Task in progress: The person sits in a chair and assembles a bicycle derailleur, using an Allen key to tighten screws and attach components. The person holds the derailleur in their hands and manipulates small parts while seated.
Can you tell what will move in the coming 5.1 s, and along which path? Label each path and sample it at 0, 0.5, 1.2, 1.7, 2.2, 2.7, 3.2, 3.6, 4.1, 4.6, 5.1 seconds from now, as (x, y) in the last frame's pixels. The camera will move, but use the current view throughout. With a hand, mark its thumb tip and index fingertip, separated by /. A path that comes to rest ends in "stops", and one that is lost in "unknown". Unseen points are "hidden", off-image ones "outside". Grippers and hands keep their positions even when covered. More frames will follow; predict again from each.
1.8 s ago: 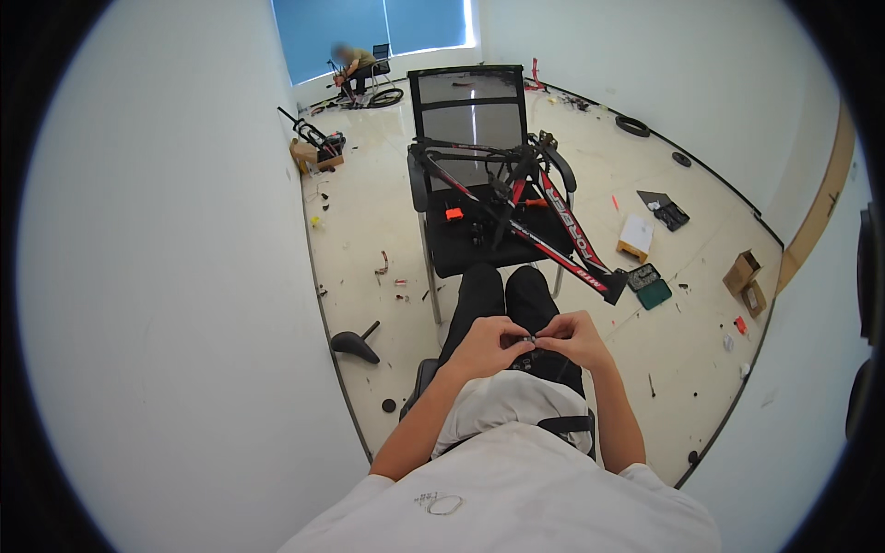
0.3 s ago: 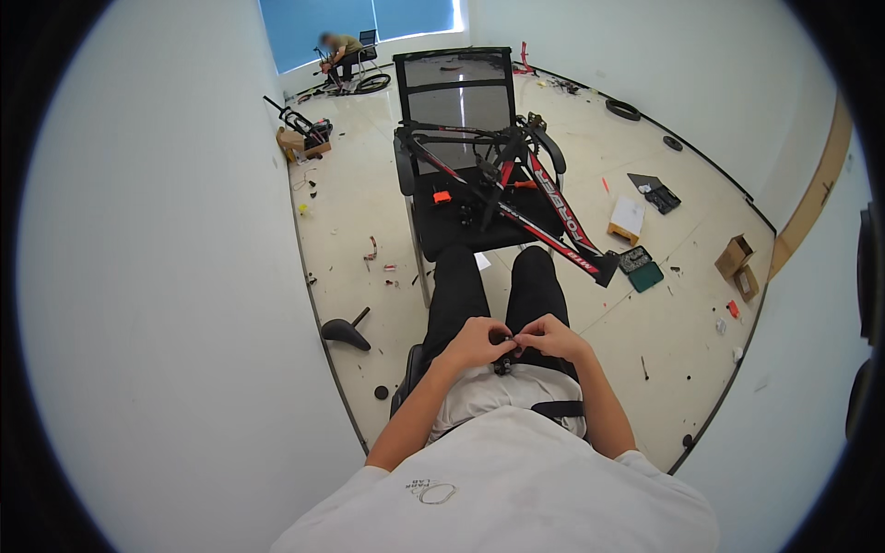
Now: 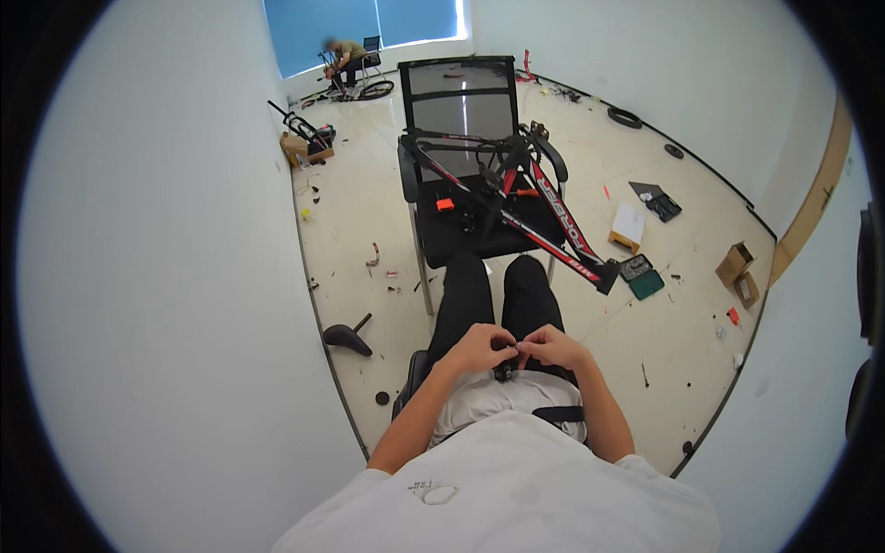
black bicycle derailleur: (505, 361) (505, 360) (505, 360) (507, 361) (508, 361) (514, 364) (508, 360) (514, 332) (520, 325) stops
left hand: (515, 352)/(512, 345) (510, 352)/(510, 344) (512, 352)/(508, 343) (515, 352)/(513, 342) (516, 354)/(517, 345) (518, 357)/(519, 347) (516, 354)/(511, 343) (521, 335)/(516, 324) (526, 328)/(525, 307) stops
right hand: (519, 345)/(519, 356) (519, 347)/(519, 347) (520, 345)/(518, 348) (523, 351)/(523, 350) (525, 357)/(523, 355) (530, 359)/(527, 354) (526, 348)/(523, 353) (531, 328)/(527, 330) (544, 324)/(541, 322) (544, 317)/(540, 320) (540, 316)/(538, 325)

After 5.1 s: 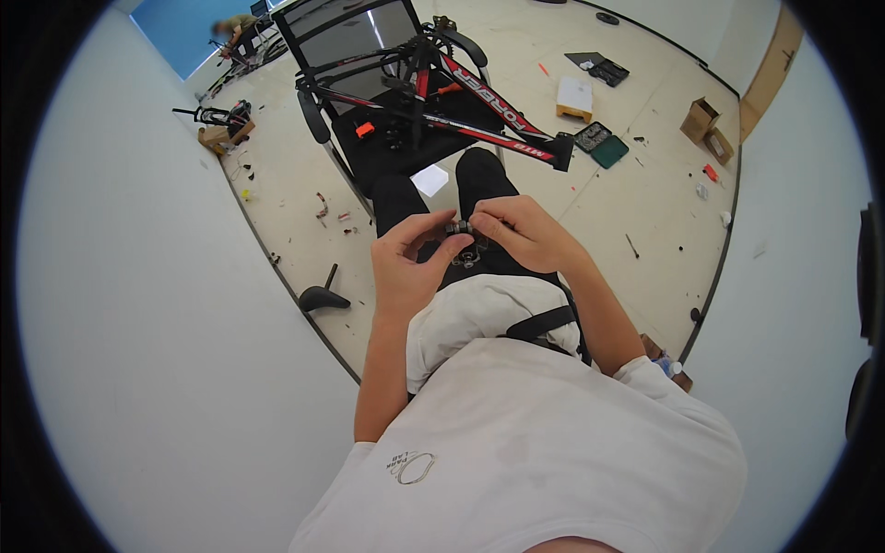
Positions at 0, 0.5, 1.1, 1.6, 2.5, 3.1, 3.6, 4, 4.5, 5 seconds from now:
black bicycle derailleur: (459, 242) (458, 245) (460, 243) (460, 244) (462, 243) (461, 245) (464, 243) (467, 254) (472, 270) (471, 270)
left hand: (463, 241)/(456, 219) (465, 243)/(459, 225) (464, 245)/(455, 222) (461, 245)/(454, 224) (464, 243)/(456, 222) (460, 247)/(454, 224) (468, 234)/(460, 223) (466, 239)/(463, 235) (474, 260)/(469, 251) (473, 254)/(468, 250)
right hand: (475, 221)/(479, 231) (477, 230)/(480, 235) (479, 229)/(476, 227) (476, 230)/(483, 237) (477, 225)/(477, 229) (474, 225)/(480, 234) (477, 225)/(481, 227) (474, 229)/(482, 239) (473, 251)/(480, 259) (474, 248)/(482, 257)

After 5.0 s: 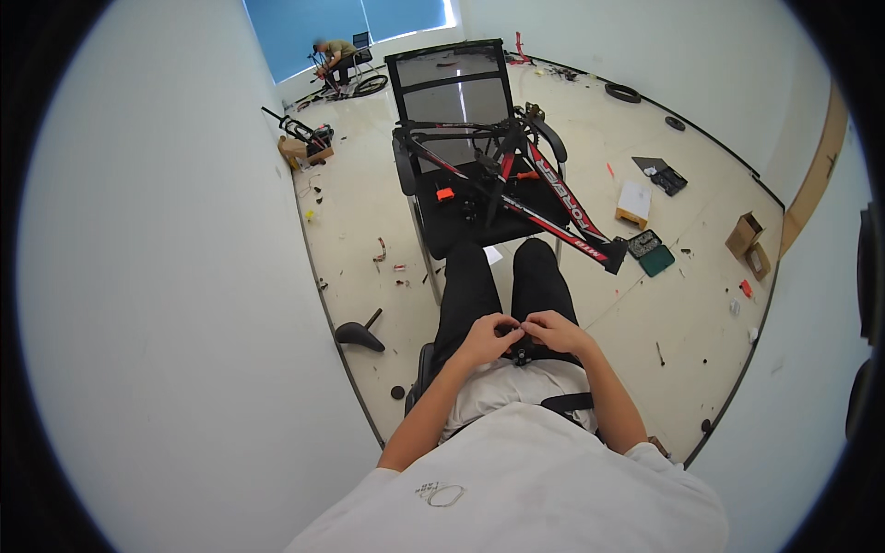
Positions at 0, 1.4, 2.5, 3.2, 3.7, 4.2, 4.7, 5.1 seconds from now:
black bicycle derailleur: (516, 346) (505, 334) (502, 320) (502, 334) (522, 327) (517, 322) (487, 328) (503, 338)
L-shaped Allen key: hidden hidden (538, 303) (525, 309) (528, 337) (530, 363) (500, 329) (510, 327)
left hand: (522, 332)/(518, 328) (503, 302)/(510, 312) (498, 302)/(503, 293) (508, 300)/(520, 306) (525, 307)/(529, 314) (515, 302)/(521, 311) (490, 291)/(498, 299) (515, 305)/(520, 318)
right hand: (524, 327)/(528, 336) (520, 319)/(526, 317) (547, 300)/(542, 301) (531, 315)/(535, 307) (531, 323)/(535, 302) (525, 327)/(521, 297) (510, 358)/(493, 353) (515, 338)/(513, 331)

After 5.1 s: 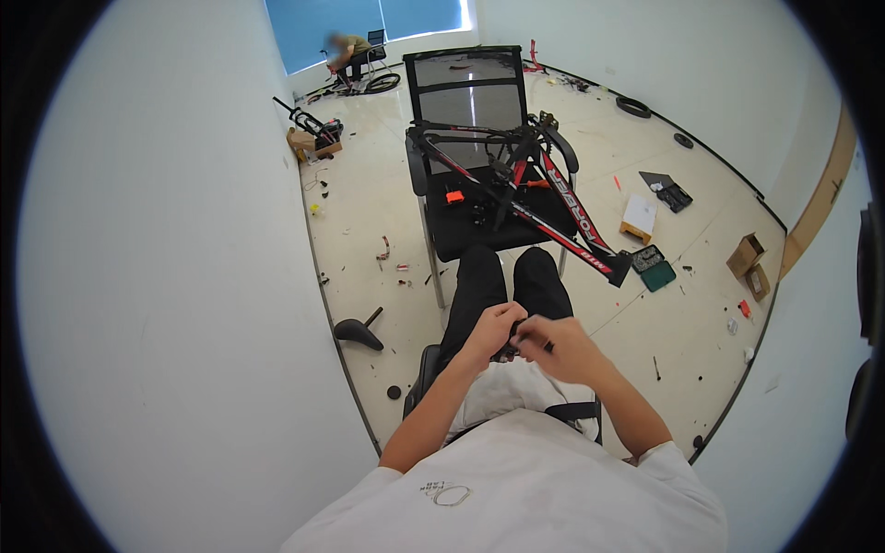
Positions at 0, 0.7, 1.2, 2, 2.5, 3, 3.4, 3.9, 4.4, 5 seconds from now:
black bicycle derailleur: (509, 344) (528, 357) (530, 343) (516, 337) (521, 316) (518, 320) (503, 329) (499, 313) (513, 324) (504, 330)
L-shaped Allen key: (519, 333) (565, 308) (562, 268) (540, 311) (538, 313) (536, 316) (535, 298) (505, 318) (552, 297) (544, 307)
left hand: (522, 312)/(527, 325) (544, 330)/(547, 344) (535, 316)/(540, 327) (519, 310)/(532, 320) (520, 313)/(523, 311) (526, 318)/(525, 318) (500, 295)/(512, 303) (496, 287)/(498, 300) (512, 312)/(521, 309) (499, 304)/(509, 299)
right hand: (523, 345)/(522, 338) (574, 277)/(568, 296) (563, 264)/(552, 284) (557, 240)/(550, 266) (556, 241)/(545, 267) (556, 252)/(551, 272) (566, 284)/(560, 291) (492, 363)/(486, 346) (561, 254)/(557, 274) (566, 274)/(564, 285)

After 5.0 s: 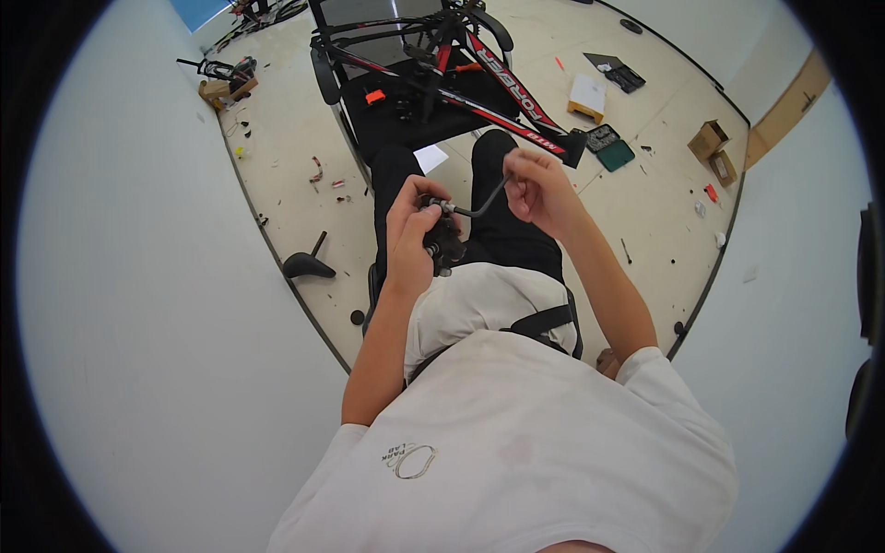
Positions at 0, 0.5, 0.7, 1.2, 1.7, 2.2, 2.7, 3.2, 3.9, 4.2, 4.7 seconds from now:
black bicycle derailleur: (442, 236) (428, 218) (420, 211) (418, 216) (438, 217) (434, 225) (426, 229) (414, 217) (426, 218) (441, 222) (446, 238)
L-shaped Allen key: (488, 200) (450, 225) (450, 236) (464, 248) (485, 227) (462, 231) (470, 184) (449, 199) (470, 250) (467, 210) (504, 191)
left hand: (430, 207)/(443, 197) (403, 193)/(414, 186) (412, 195)/(415, 190) (434, 198)/(423, 192) (438, 190)/(439, 194) (415, 180)/(429, 189) (417, 182)/(434, 189) (391, 178)/(403, 187) (446, 201)/(428, 201) (461, 226)/(443, 208) (467, 244)/(458, 226)
right hand: (510, 158)/(510, 171) (456, 247)/(450, 263) (457, 247)/(447, 275) (473, 273)/(477, 238) (475, 240)/(478, 228) (464, 248)/(461, 236) (500, 178)/(491, 183) (468, 234)/(456, 231) (467, 330)/(466, 302) (477, 240)/(489, 227) (510, 114)/(501, 142)

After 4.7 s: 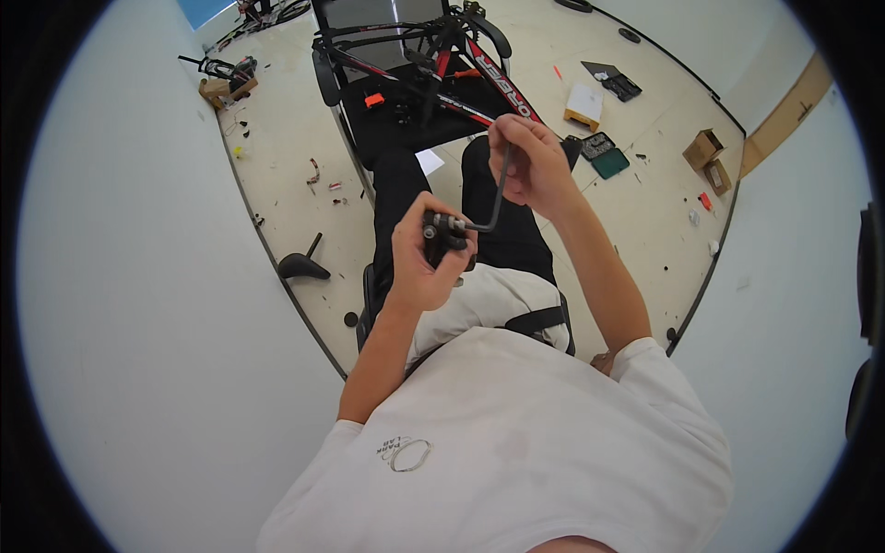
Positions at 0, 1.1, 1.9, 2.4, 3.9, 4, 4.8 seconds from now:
black bicycle derailleur: (442, 238) (461, 255) (442, 231) (467, 246) (450, 228) stops
L-shaped Allen key: (499, 194) (472, 220) (457, 202) (471, 219) hidden hidden hidden
left hand: (463, 244)/(454, 227) (474, 237)/(468, 244) (448, 210)/(449, 213) (470, 229)/(476, 227) (456, 244)/(462, 226) stops
right hand: (507, 119)/(498, 146) (478, 221)/(496, 218) (465, 210)/(485, 215) (471, 217)/(479, 227) (462, 228)/(469, 237) (461, 230)/(472, 241) (470, 221)/(475, 232)

